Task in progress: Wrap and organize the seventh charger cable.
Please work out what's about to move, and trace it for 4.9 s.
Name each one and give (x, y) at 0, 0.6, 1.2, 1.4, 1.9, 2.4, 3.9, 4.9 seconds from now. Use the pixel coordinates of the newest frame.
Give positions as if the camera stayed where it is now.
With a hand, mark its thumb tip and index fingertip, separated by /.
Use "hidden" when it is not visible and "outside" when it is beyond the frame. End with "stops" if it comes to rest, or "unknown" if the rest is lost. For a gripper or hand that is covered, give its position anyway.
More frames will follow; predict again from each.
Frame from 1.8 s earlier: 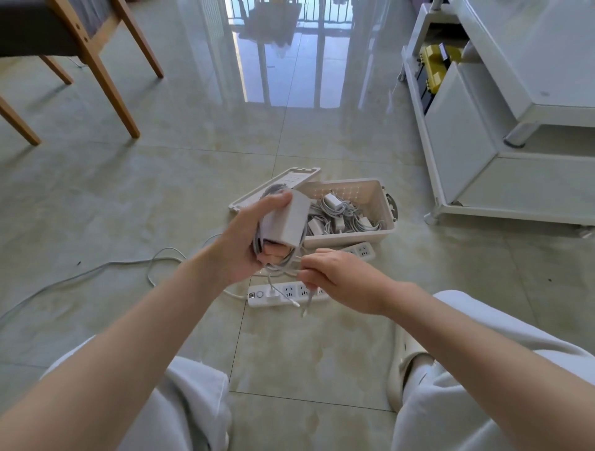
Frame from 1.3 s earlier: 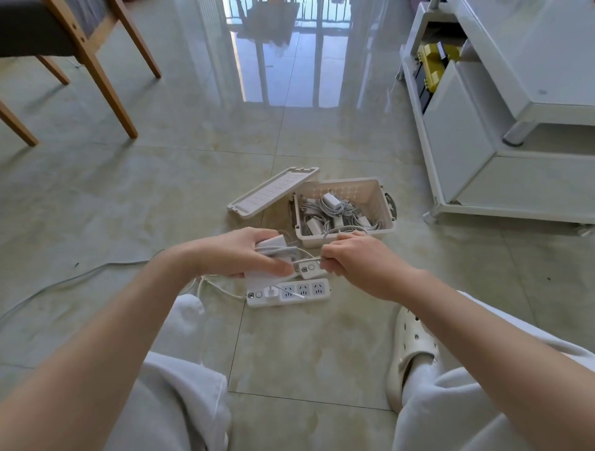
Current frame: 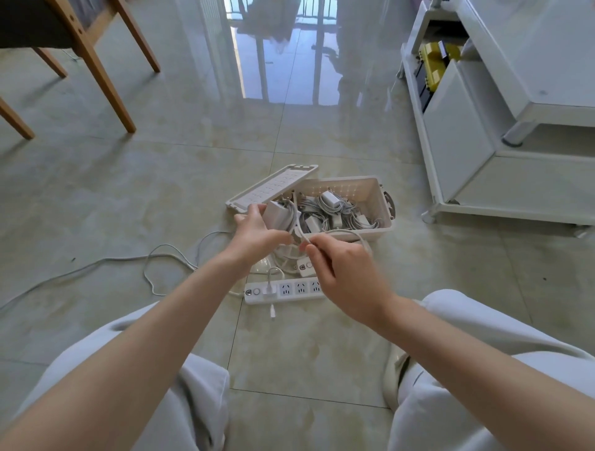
white charger with coiled grey cable: (278, 217) (295, 214) (298, 260) (296, 261) (290, 248) (278, 223) (287, 222) (284, 264)
left hand: (294, 237)/(274, 209) (292, 195)/(307, 207) (321, 227)/(320, 257) (317, 230)/(316, 257) (311, 252)/(297, 242) (300, 231)/(276, 202) (274, 193)/(305, 211) (304, 240)/(297, 255)
right hand: (309, 242)/(303, 250) (293, 275)/(289, 286) (312, 274)/(322, 279) (351, 268)/(333, 269) (329, 254)/(342, 260) (304, 248)/(302, 252) (297, 272)/(301, 292) (319, 249)/(318, 259)

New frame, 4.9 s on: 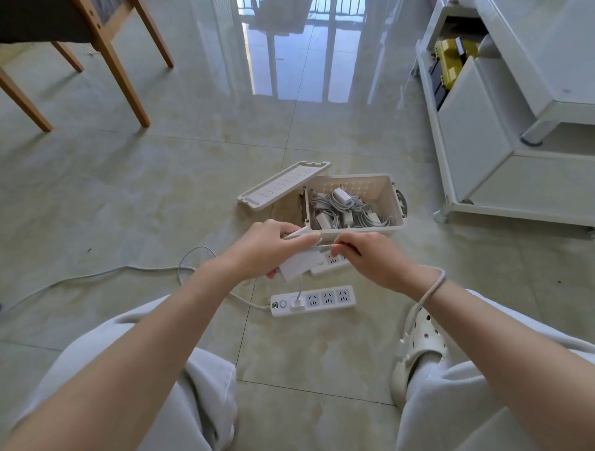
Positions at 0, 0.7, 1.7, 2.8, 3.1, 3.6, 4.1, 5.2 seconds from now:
white charger with coiled grey cable: (299, 258) (291, 220) (318, 202) (305, 209) (308, 211) (284, 202) (306, 235) (284, 261)
left hand: (321, 235)/(314, 249) (309, 206)/(289, 206) (331, 212)/(327, 197) (312, 200)/(306, 198) (321, 214)/(309, 201) (294, 214)/(281, 194) (312, 253)/(303, 227) (298, 274)/(289, 263)
right hand: (334, 245)/(333, 254) (324, 252)/(304, 251) (327, 226)/(324, 245) (325, 214)/(312, 239) (335, 215)/(329, 246) (336, 228)/(343, 240) (360, 235)/(360, 226) (335, 303)/(324, 310)

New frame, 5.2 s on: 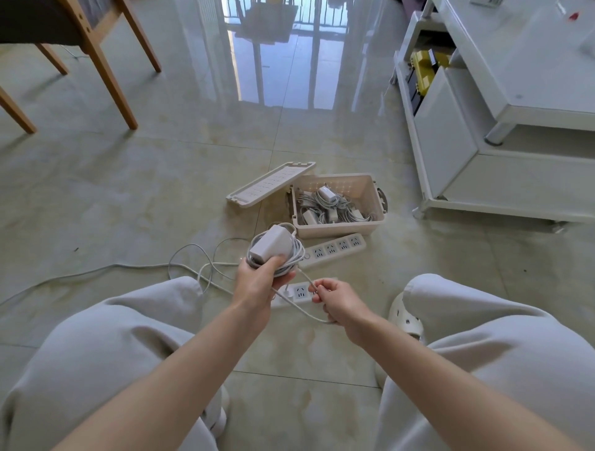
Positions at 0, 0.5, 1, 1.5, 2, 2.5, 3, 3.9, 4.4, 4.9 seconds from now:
white charger with coiled grey cable: (273, 246) (265, 243) (290, 250) (295, 257) (299, 263) (275, 262) (269, 232) (298, 235) (296, 241) (290, 251)
left hand: (286, 256)/(278, 249) (279, 253)/(264, 247) (302, 257)/(299, 251) (308, 269)/(302, 262) (303, 281)/(296, 270) (278, 277)/(266, 275) (280, 241)/(283, 243) (310, 250)/(316, 248) (310, 255)/(304, 248) (297, 264)/(279, 258)
right hand: (320, 285)/(310, 290) (316, 279)/(307, 289) (325, 252)/(325, 250) (303, 259)/(315, 257) (322, 245)/(320, 252) (337, 229)/(329, 241) (339, 253)/(321, 259) (316, 252)/(310, 252) (298, 241)/(304, 246) (320, 238)/(318, 245)

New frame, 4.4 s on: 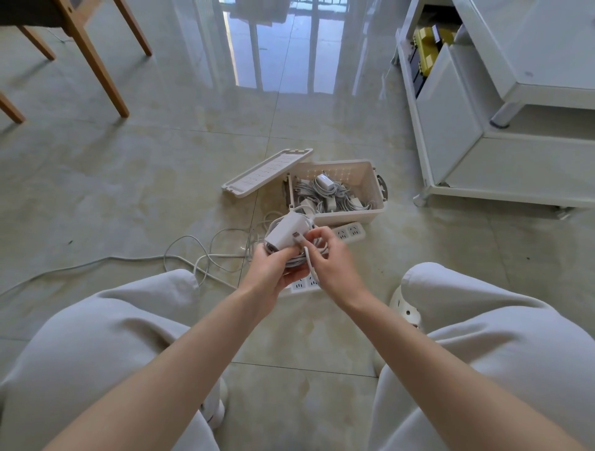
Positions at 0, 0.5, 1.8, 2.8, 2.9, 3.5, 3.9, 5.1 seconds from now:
white charger with coiled grey cable: (289, 232) (283, 244) (275, 230) (298, 233) (299, 234) (292, 239) (303, 238) (318, 224)
left hand: (304, 248)/(298, 240) (291, 257)/(273, 251) (287, 242)/(273, 238) (306, 251)/(289, 241) (305, 249)/(287, 240) (299, 256)/(283, 243) (306, 258)/(292, 244) (322, 231)/(305, 225)
right hand: (291, 233)/(297, 239) (314, 229)/(312, 237) (332, 236)/(327, 240) (308, 233)/(321, 231) (312, 231)/(323, 237) (311, 228)/(318, 234) (352, 206)/(357, 211) (337, 213)/(308, 226)

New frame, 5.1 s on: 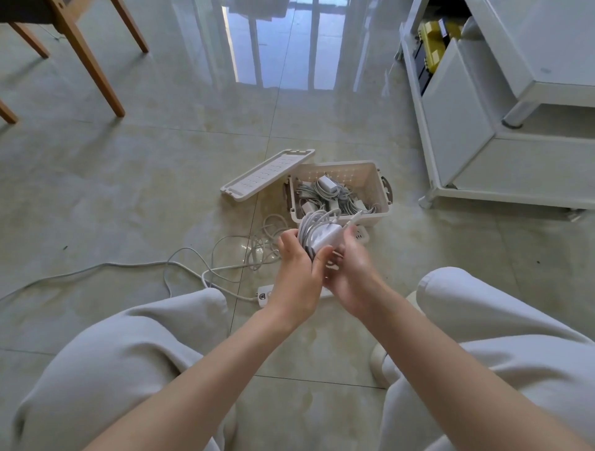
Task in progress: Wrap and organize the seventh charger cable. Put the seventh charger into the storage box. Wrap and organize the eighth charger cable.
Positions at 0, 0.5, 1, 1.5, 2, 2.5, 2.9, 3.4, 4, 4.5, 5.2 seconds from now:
white charger with coiled grey cable: (322, 235) (340, 226) (336, 207) (316, 194) (308, 203) stops
white charger with thin white cable: (285, 293) (285, 293) (285, 293) (285, 293) (285, 293) (284, 294) (287, 276) (289, 273) (287, 263) (288, 268) (284, 259)
white power strip: (293, 292) (293, 292) (293, 292) (293, 292) (293, 292) (295, 251) (293, 242) (291, 243) (294, 245) (295, 251) (294, 254)
left hand: (327, 243)/(308, 237) (339, 247)/(331, 228) (300, 220)/(313, 208) (282, 229)/(289, 219) (286, 224)/(290, 221) (271, 239)/(269, 245) (262, 257)/(260, 247) (255, 265)/(247, 260) (278, 271)/(274, 254) (276, 275)/(275, 261) (271, 262)/(276, 257)
right hand: (342, 223)/(311, 237) (343, 199)/(315, 218) (329, 192)/(327, 208) (304, 194)/(325, 188) (304, 211)/(315, 194) (271, 287)/(277, 272) (286, 272)/(281, 263) (283, 270)/(282, 262) (278, 263)/(280, 252) (280, 267)/(278, 256) (273, 254)/(278, 249)

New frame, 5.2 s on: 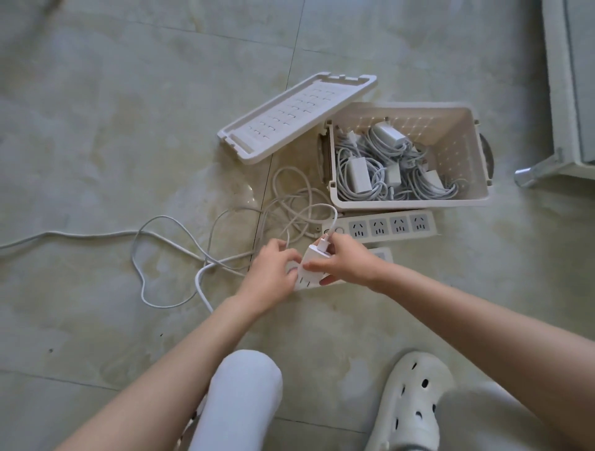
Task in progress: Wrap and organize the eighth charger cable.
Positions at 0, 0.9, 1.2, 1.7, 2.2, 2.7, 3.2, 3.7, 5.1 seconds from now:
white charger with thin white cable: (314, 261) (209, 216) outside outside outside hidden hidden hidden hidden
white power strip: (337, 268) (330, 365) stops
left hand: (295, 268)/(301, 258) (235, 245)/(229, 216) unknown
right hand: (302, 263)/(309, 252) (255, 158)/(244, 160) (88, 138)/(75, 150) outside unknown

